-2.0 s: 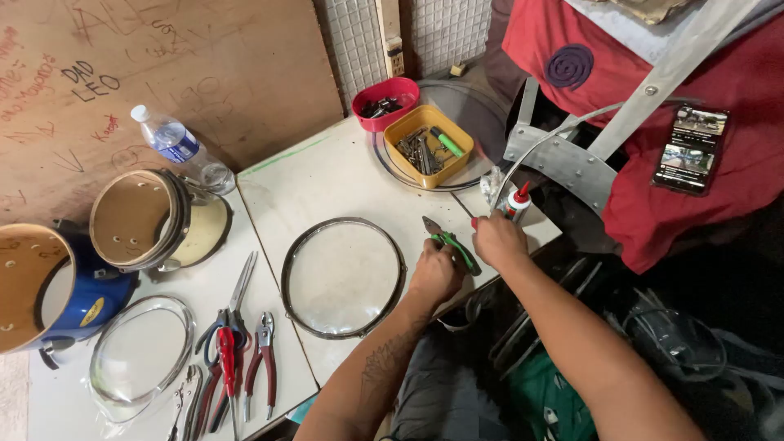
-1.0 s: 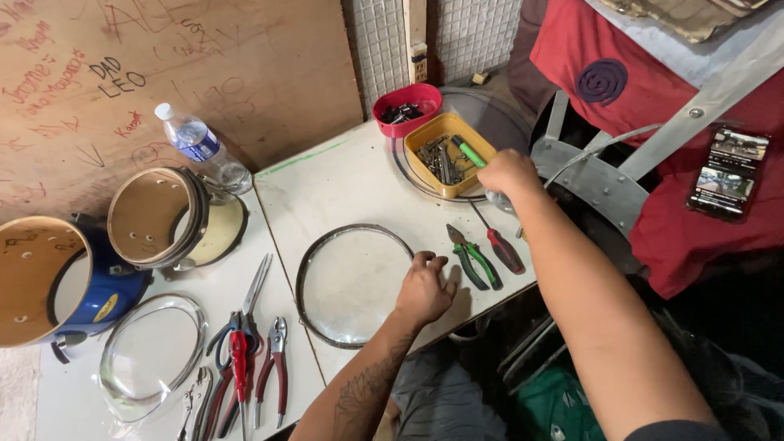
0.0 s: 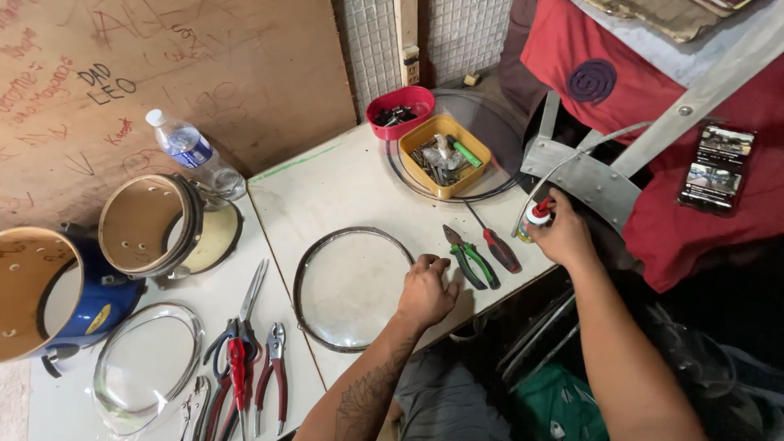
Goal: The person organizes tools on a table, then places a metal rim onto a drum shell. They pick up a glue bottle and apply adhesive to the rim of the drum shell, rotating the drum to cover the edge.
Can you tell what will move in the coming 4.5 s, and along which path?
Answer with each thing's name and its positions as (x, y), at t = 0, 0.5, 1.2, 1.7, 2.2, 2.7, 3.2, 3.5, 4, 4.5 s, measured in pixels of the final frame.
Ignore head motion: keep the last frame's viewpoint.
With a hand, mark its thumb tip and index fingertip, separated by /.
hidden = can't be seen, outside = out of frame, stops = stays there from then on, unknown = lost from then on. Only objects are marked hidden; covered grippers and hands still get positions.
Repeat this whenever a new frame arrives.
glue bottle with red nozzle: (538, 214) (476, 195) (506, 183) (509, 193) stops
curved metal strip: (578, 153) (578, 153) (578, 153) (578, 153) (590, 139) (450, 146) (361, 153) (349, 156) (325, 157) (324, 171)
left hand: (456, 284)/(448, 264) (441, 278)/(432, 259) (431, 282)/(423, 265) (429, 287)/(419, 268) (426, 301)/(418, 281) (427, 306)/(418, 285) (395, 311)/(384, 292) (387, 309)/(377, 290) (380, 313)/(369, 294) (397, 339)/(401, 326)
right hand: (526, 228)/(552, 191) (466, 215)/(482, 176) (499, 190)/(511, 176) (539, 200)/(554, 191) (521, 213)/(531, 219) (456, 236)/(451, 233) (414, 209)/(417, 213) (405, 198)/(416, 196) (408, 176)/(406, 158) (462, 295)/(465, 282)

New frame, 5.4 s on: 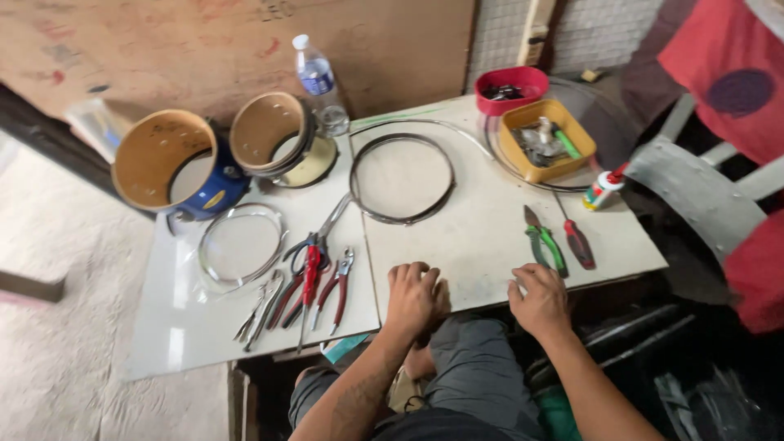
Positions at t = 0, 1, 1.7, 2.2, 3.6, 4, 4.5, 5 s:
red screwdriver: (311, 276) (438, 267) (594, 236) (593, 253) stops
red-handled slip-joint pliers: (337, 284) (337, 284) (335, 274) (378, 276) (512, 240) stops
dark-handled scissors: (320, 238) (320, 238) (320, 238) (320, 238) (318, 234) (496, 264) (568, 221) (550, 225)
left hand: (444, 285)/(438, 274) (424, 274)/(432, 262) (338, 308)/(323, 298) (387, 299)/(371, 289) (338, 256)/(305, 248) (508, 327)/(484, 274) (436, 334)/(427, 311) (420, 338)/(411, 316)
right hand: (511, 282)/(513, 272) (444, 276)/(443, 258) (598, 251)/(609, 238) (484, 283)/(484, 264) (479, 281)/(483, 268) (483, 262)/(478, 253) (572, 231)/(568, 226) (554, 225)/(553, 225)

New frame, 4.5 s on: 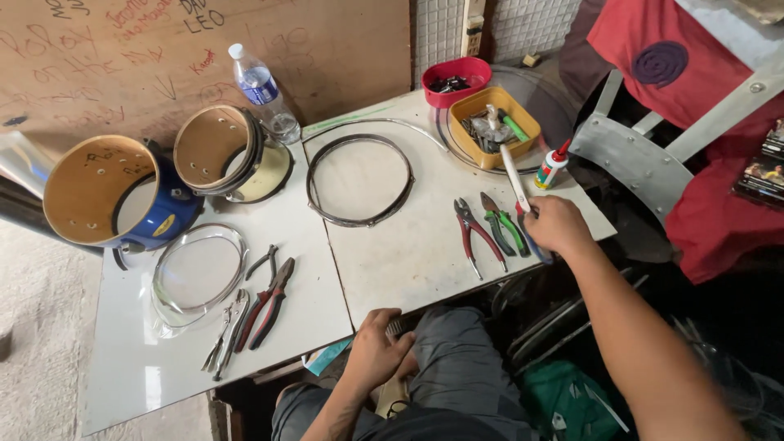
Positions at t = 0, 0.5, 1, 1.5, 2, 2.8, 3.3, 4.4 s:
red screwdriver: (548, 234) (548, 234) (548, 234) (548, 234) (548, 234) (548, 234) (548, 234) (537, 200)
dark-handled scissors: (524, 206) (509, 211) (512, 208) (509, 218) (514, 221) (514, 221) (504, 213) (528, 211)
red and black combination pliers: (271, 298) (271, 298) (271, 298) (271, 298) (268, 295) (414, 254) (438, 242) (472, 223)
left hand: (411, 334)/(400, 312) (395, 340)/(385, 319) (394, 339)/(383, 319) (356, 336)/(343, 319) (278, 302)/(272, 301) (426, 278)/(419, 273) (437, 276)/(426, 266) (476, 263)/(459, 251)
right hand: (528, 214)/(525, 210) (512, 211)/(512, 210) (514, 214)/(513, 209) (513, 203)/(516, 198) (443, 260)/(444, 253) (421, 257)/(427, 248) (501, 220)/(512, 198) (537, 227)/(538, 205)

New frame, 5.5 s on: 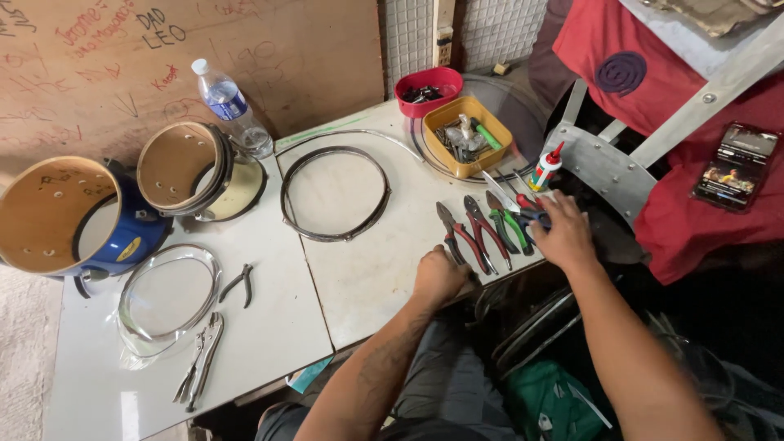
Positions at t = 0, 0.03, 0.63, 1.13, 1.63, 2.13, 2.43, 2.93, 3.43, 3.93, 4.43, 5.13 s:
silver locking pliers: (201, 359) (201, 359) (206, 334) (262, 322) (426, 247) (433, 240) (432, 244) (440, 248) stops
small black end nippers: (240, 282) (240, 282) (240, 282) (240, 282) (240, 282) (241, 277) (253, 281) (406, 273) (454, 240) (497, 210) stops
left hand: (467, 267)/(444, 256) (463, 269)/(441, 257) (217, 359)/(204, 346) (275, 347)/(253, 336) (309, 296)/(297, 281) (250, 298)/(249, 293) (259, 305)/(256, 294) (394, 301)/(392, 291) (365, 330)/(357, 320) (253, 325)/(247, 319) (227, 343)/(215, 334) (159, 334)/(151, 322)
right hand: (532, 224)/(542, 196) (536, 223)/(548, 194) (463, 293)/(462, 278) (335, 344)/(334, 334) (418, 281)/(434, 247) (432, 265)/(449, 239) (427, 268)/(441, 247) (409, 279)/(406, 270) (514, 207)/(523, 208) (478, 221)/(514, 224) (347, 250)/(343, 218) (340, 234)/(352, 216)

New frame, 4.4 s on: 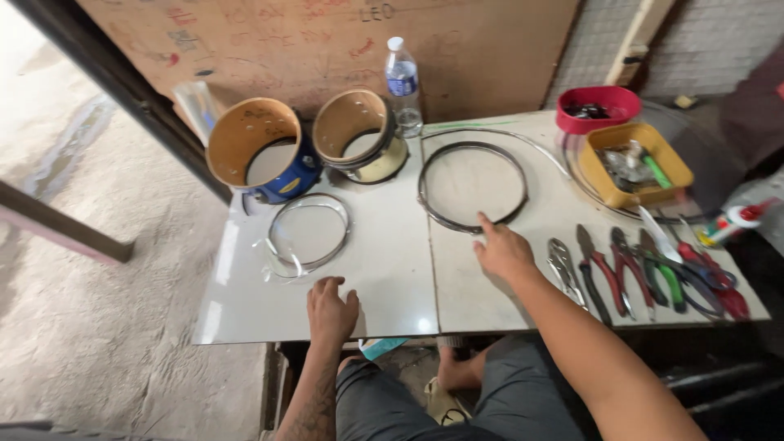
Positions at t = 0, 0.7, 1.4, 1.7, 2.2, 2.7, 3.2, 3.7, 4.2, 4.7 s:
blue drum shell: (263, 151) (263, 151) (260, 145) (256, 145) (233, 141) (354, 221) (436, 223) (450, 225) stops
metal drum rim with clear head: (473, 186) (467, 181) (464, 175) (464, 175) (466, 178) (499, 175) (507, 158) (461, 195) (451, 215) (448, 214)
left hand: (352, 292)/(342, 281) (300, 265)/(294, 253) (253, 164)/(262, 179) (259, 169)/(247, 185) (224, 199)/(208, 201) (296, 266)/(285, 249) (396, 251)/(378, 243) (364, 223)/(359, 222) (397, 250)/(391, 258) (405, 261)/(396, 271)
right hand: (477, 246)/(480, 214) (472, 229)/(486, 215) (475, 235)/(485, 208) (473, 233)/(480, 207) (476, 224)/(480, 214) (514, 220)/(521, 210) (546, 234)/(549, 213) (517, 265)/(515, 246) (530, 249)/(516, 225) (511, 212)/(518, 181)

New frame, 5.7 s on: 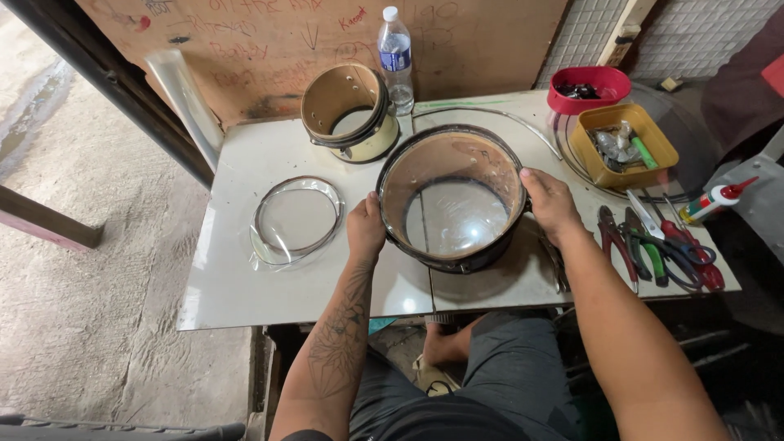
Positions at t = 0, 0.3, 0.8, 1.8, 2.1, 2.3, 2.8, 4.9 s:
small plastic bag of hardware: (617, 143) (617, 143) (617, 143) (617, 143) (617, 143) (617, 143) (617, 143) (621, 78)
left hand: (372, 194)/(381, 206) (374, 198)/(383, 213) (370, 199)/(383, 205) (377, 201)/(383, 197) (375, 208)/(380, 204) (374, 210)/(379, 206) (367, 207)/(378, 208) unknown
right hand: (519, 170)/(513, 170) (519, 162)/(516, 164) (526, 157)/(520, 164) (512, 167)/(511, 164) (507, 168)/(505, 165) (508, 167)/(505, 165) (529, 161)/(513, 165) (647, 46)/(642, 52)

